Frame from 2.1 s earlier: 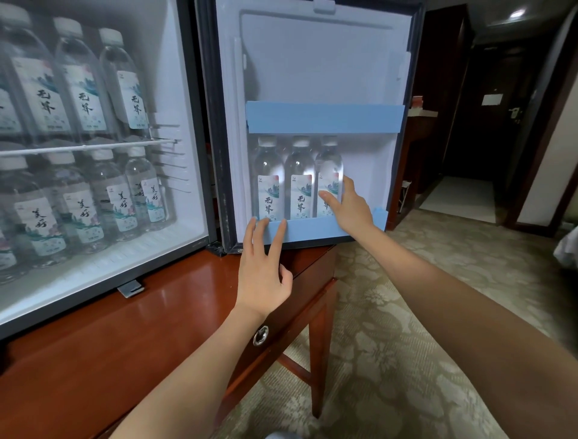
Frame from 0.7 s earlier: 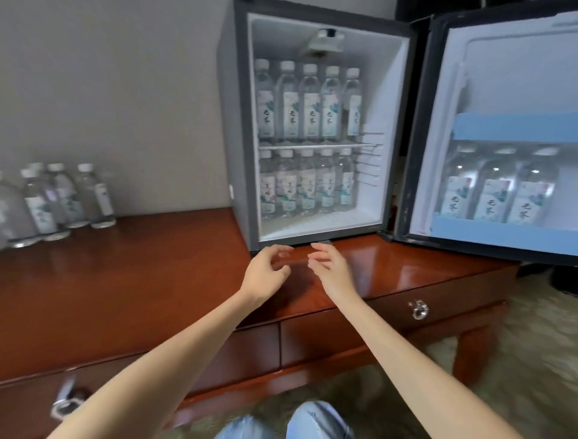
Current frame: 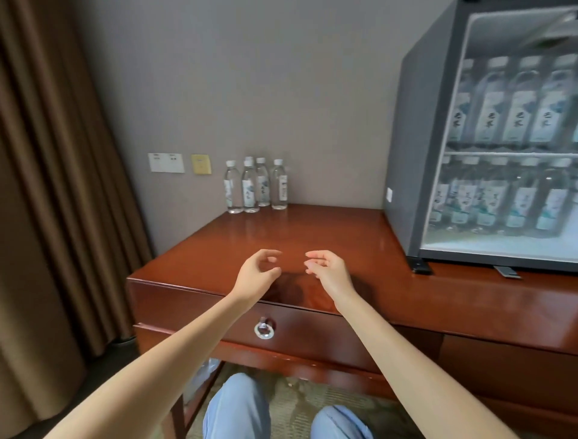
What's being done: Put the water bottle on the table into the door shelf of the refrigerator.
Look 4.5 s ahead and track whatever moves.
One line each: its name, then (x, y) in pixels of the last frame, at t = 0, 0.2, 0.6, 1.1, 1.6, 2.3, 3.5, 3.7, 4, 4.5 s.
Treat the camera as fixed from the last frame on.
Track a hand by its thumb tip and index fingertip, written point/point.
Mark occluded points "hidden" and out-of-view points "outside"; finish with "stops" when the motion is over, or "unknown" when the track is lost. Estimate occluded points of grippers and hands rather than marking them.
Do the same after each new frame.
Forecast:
clear water bottle with white cap and teal label: (249, 187) (249, 187) (249, 187) (249, 187) (249, 187) (249, 187) (250, 203) (254, 210) (256, 217) (282, 241)
left hand: (276, 272)/(283, 258) (250, 269)/(255, 256) (254, 262)/(257, 248) (246, 235)/(244, 222) (244, 216)/(235, 200) (242, 209)/(244, 200) (248, 212)/(247, 208) (251, 220)/(249, 216) (255, 230)/(251, 223) (275, 250)/(269, 241)
right hand: (308, 265)/(305, 258) (293, 266)/(290, 259) (281, 255)/(279, 252) (256, 227)/(259, 226) (250, 205)/(258, 201) (242, 197)/(256, 193) (253, 207)/(248, 213) (257, 215)/(251, 221) (261, 224)/(253, 228) (274, 250)/(274, 254)

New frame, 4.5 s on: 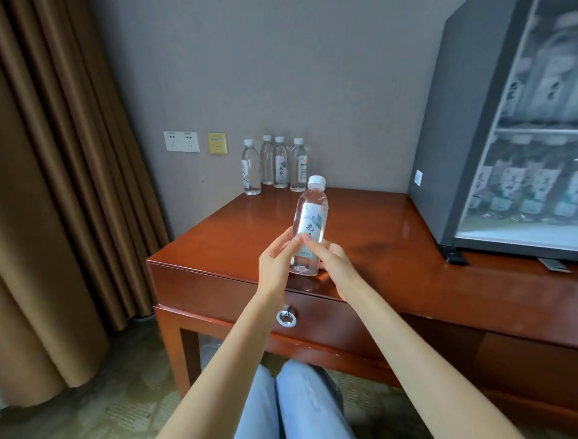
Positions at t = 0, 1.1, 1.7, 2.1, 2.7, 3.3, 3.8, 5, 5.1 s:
clear water bottle with white cap and teal label: (310, 226) outside outside outside outside hidden hidden outside outside
left hand: (302, 236)/(295, 226) outside outside outside outside outside outside outside outside
right hand: (301, 236)/(300, 240) outside outside outside outside outside outside outside outside

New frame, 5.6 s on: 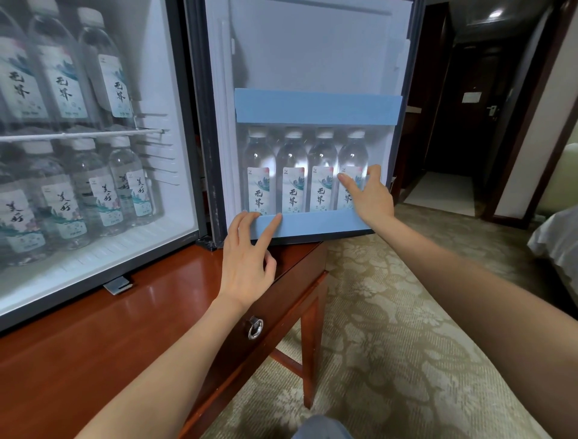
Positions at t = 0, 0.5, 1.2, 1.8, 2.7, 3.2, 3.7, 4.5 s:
left hand: (264, 251)/(274, 214) (262, 258)/(272, 217) (217, 272)/(223, 252) outside unknown
right hand: (342, 174)/(365, 176) (344, 177)/(367, 172) (301, 202)/(310, 175) outside unknown

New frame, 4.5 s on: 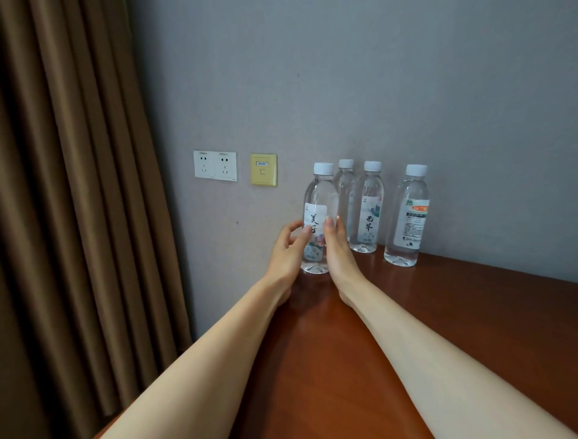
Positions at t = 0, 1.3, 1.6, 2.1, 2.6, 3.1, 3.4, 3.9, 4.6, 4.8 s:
clear water bottle with white cap and pink floral label: (319, 219) (391, 319) (478, 424) hidden hidden hidden hidden hidden hidden hidden
left hand: (309, 227)/(307, 223) (349, 334)/(389, 360) outside unknown
right hand: (327, 219)/(328, 209) (423, 306)/(386, 327) (556, 420)/outside unknown

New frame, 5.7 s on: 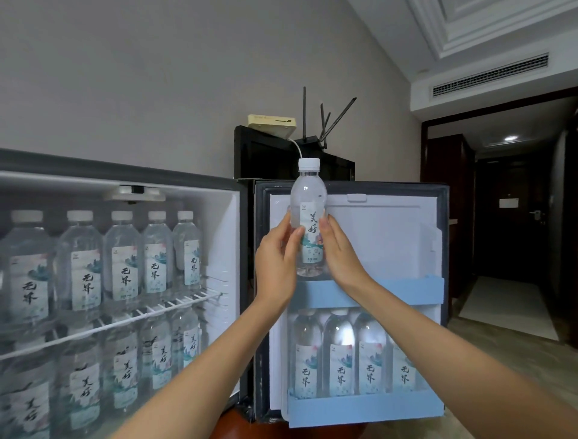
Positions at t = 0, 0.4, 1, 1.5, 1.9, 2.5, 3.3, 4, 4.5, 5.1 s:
clear water bottle with white cap and pink floral label: (309, 218) (309, 231) (305, 244) (306, 246) (310, 245) (311, 243) (315, 248) (315, 248) hidden hidden
left hand: (299, 228)/(304, 210) (310, 245)/(293, 222) (311, 259)/(283, 231) (307, 261)/(290, 234) (300, 266)/(293, 238) (294, 269)/(292, 241) (289, 318)/(279, 282) outside unknown
right hand: (320, 218)/(305, 220) (320, 230)/(308, 229) (309, 230)/(307, 245) (304, 229)/(312, 253) (308, 233)/(324, 248) (309, 235)/(329, 247) (311, 300)/(327, 269) outside unknown

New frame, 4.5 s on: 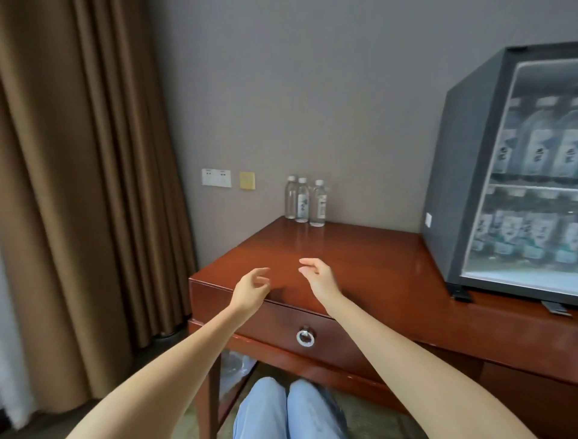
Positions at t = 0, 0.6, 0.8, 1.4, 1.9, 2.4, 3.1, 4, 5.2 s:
clear water bottle with white cap and teal label: (318, 204) (318, 204) (318, 204) (318, 204) (318, 204) (316, 205) (317, 209) (320, 219) (350, 255)
left hand: (268, 285)/(271, 270) (302, 267)/(300, 253) (303, 255)/(300, 241) (318, 226)/(306, 212) (321, 221)/(310, 210) (325, 217)/(310, 211) (321, 211)/(321, 215) (321, 228)/(324, 229) (351, 268)/(356, 265)
right hand: (302, 272)/(298, 265) (324, 257)/(322, 252) (324, 247)/(322, 242) (320, 220)/(325, 214) (325, 210)/(322, 208) (325, 206)/(317, 210) (322, 208)/(316, 212) (323, 222)/(322, 229) (353, 260)/(351, 266)

